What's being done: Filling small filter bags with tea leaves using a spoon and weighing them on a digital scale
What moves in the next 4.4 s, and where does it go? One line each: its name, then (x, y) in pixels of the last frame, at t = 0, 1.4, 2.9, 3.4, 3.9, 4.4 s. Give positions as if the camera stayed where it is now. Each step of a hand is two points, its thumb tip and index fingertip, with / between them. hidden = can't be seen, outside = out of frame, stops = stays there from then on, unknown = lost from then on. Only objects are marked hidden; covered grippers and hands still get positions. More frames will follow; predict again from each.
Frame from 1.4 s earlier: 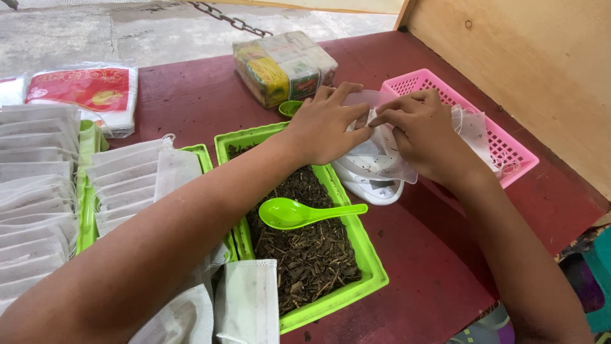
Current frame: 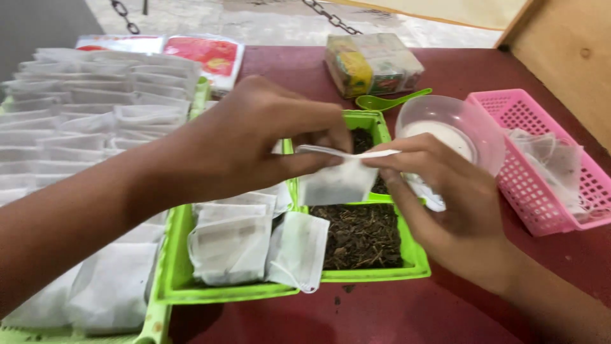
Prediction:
white filter bag with tea leaves: (338, 178) (229, 133) (222, 121) stops
white drawstring filter bag: hidden hidden (574, 95) (354, 111) (330, 144) (328, 154)
left hand: (337, 160)/(339, 159) (241, 166)/(248, 141) (557, 92)/(549, 76) (355, 106)/(346, 110) (307, 141)/(277, 156) (315, 146)/(305, 154)
right hand: (383, 172)/(368, 162) (363, 77)/(359, 74) outside (430, 139)/(434, 115) (363, 170)/(369, 138) (367, 174)/(366, 163)

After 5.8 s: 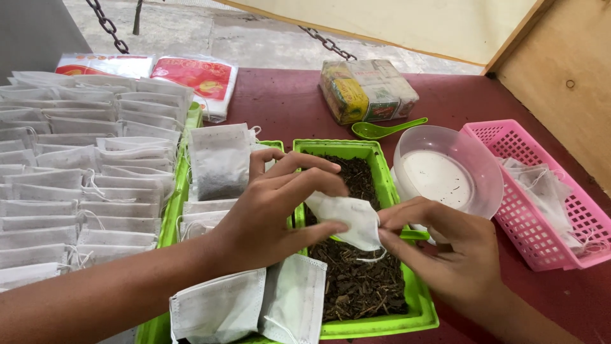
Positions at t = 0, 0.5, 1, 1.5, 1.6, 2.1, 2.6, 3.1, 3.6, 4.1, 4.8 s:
white drawstring filter bag: (347, 220) (358, 217) (374, 207) (384, 192) (377, 193) (381, 196) (378, 192) (374, 187) (375, 189) (360, 165) (355, 161)
green plastic soup spoon: (401, 234) (401, 234) (401, 234) (401, 234) (401, 234) (401, 234) (401, 234) (401, 234) (401, 234) (369, 223) (392, 199)
left hand: (345, 225)/(337, 201) (339, 210)/(343, 213) (363, 237)/(402, 165) (388, 224)/(406, 146) (382, 226)/(391, 153) (376, 219)/(394, 161) (374, 212)/(396, 163) (355, 206)/(392, 153) (360, 209)/(391, 160) (352, 188)/(369, 132) (344, 186)/(362, 124)
right hand: (381, 234)/(389, 232) (391, 223)/(375, 221) (385, 224)/(389, 222) (397, 205)/(402, 207) (396, 205)/(397, 199) (396, 208)/(401, 212) (397, 204)/(398, 205) (397, 201)/(393, 196) (402, 197)/(393, 189) (387, 229)/(394, 214) (414, 208)/(399, 194)

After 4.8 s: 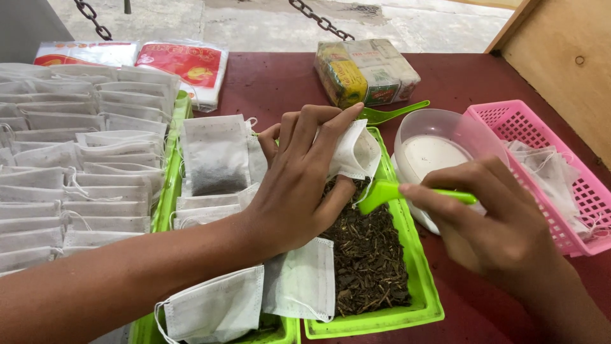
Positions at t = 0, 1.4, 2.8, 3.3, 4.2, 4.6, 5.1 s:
green plastic soup spoon: (393, 193) (386, 254) (399, 179) (401, 184) (377, 217) (389, 201) (376, 193)
right hand: (416, 199)/(401, 186) (389, 269)/(400, 249) (419, 184)/(433, 179) (430, 177)/(443, 170) (394, 216)/(390, 212) (417, 197)/(415, 187) (388, 210)/(388, 200)

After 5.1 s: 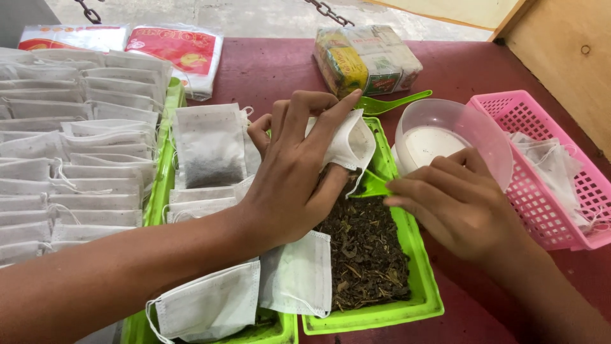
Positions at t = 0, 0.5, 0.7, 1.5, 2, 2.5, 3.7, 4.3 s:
white drawstring filter bag: (348, 140) (350, 140) (348, 139) (348, 141) (349, 141) (347, 140) (346, 142) (357, 164)
green plastic soup spoon: (378, 185) (363, 201) (376, 186) (365, 202) (394, 168) (420, 150) (424, 162) (421, 155)
left hand: (331, 168)/(359, 96) (332, 169)/(359, 97) (335, 169)/(359, 95) (337, 169)/(361, 96) (332, 168)/(360, 97) (335, 168)/(357, 98) (335, 169)/(356, 105) (358, 190)/(368, 143)
right hand: (389, 202)/(390, 192) (385, 211)/(375, 197) (402, 191)/(398, 192) (386, 208)/(374, 200) (420, 169)/(415, 177) (479, 130)/(459, 140) (485, 129)/(469, 145) (451, 153)/(460, 146)

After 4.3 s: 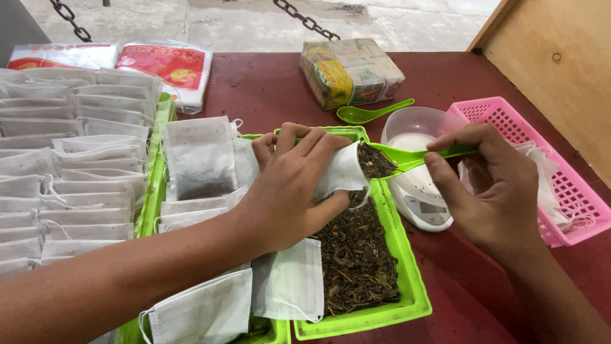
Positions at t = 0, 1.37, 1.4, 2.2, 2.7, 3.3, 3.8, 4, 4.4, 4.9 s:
white drawstring filter bag: (342, 170) (318, 179) (319, 179) (380, 174) (392, 167) (393, 169) (397, 169) (397, 168) (393, 185) (393, 171)
green plastic soup spoon: (401, 160) (371, 174) (368, 180) (352, 210) stops
left hand: (344, 194)/(351, 150) (320, 172)/(352, 142) (321, 175)/(354, 143) (361, 213)/(362, 124) (353, 198)/(357, 180) (358, 197)/(355, 184) (358, 199)/(349, 183) (360, 195)/(336, 194) (347, 188)/(356, 174) (357, 197)/(347, 192)
right hand: (429, 157)/(437, 149) (393, 192)/(409, 194) (388, 198)/(405, 198) (384, 196)/(399, 177) (376, 197)/(377, 165) (381, 196)/(378, 177) (376, 201)/(380, 174) (375, 200)/(372, 179) (387, 198)/(390, 183) (381, 201)/(375, 179)

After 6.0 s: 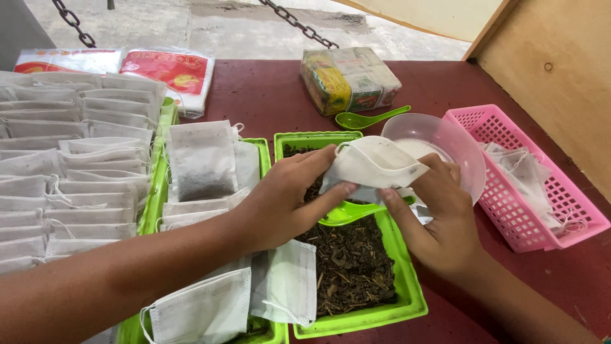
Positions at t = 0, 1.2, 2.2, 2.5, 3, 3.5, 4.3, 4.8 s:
white drawstring filter bag: (372, 168) (373, 173) (377, 162) (378, 162) (396, 148) (389, 166) (386, 172) (379, 166)
left hand: (353, 192)/(340, 173) (353, 193)/(323, 196) (355, 190)/(338, 178) (356, 194)/(335, 186) (348, 181)/(333, 194) (361, 206)/(335, 198) (362, 207)/(352, 199) (356, 190)/(355, 184)
right hand: (387, 191)/(382, 175) (379, 202)/(376, 172) (380, 198)/(376, 167) (380, 202)/(373, 184) (395, 196)/(390, 183) (382, 201)/(382, 179) (375, 206)/(375, 189) (387, 206)/(379, 173)

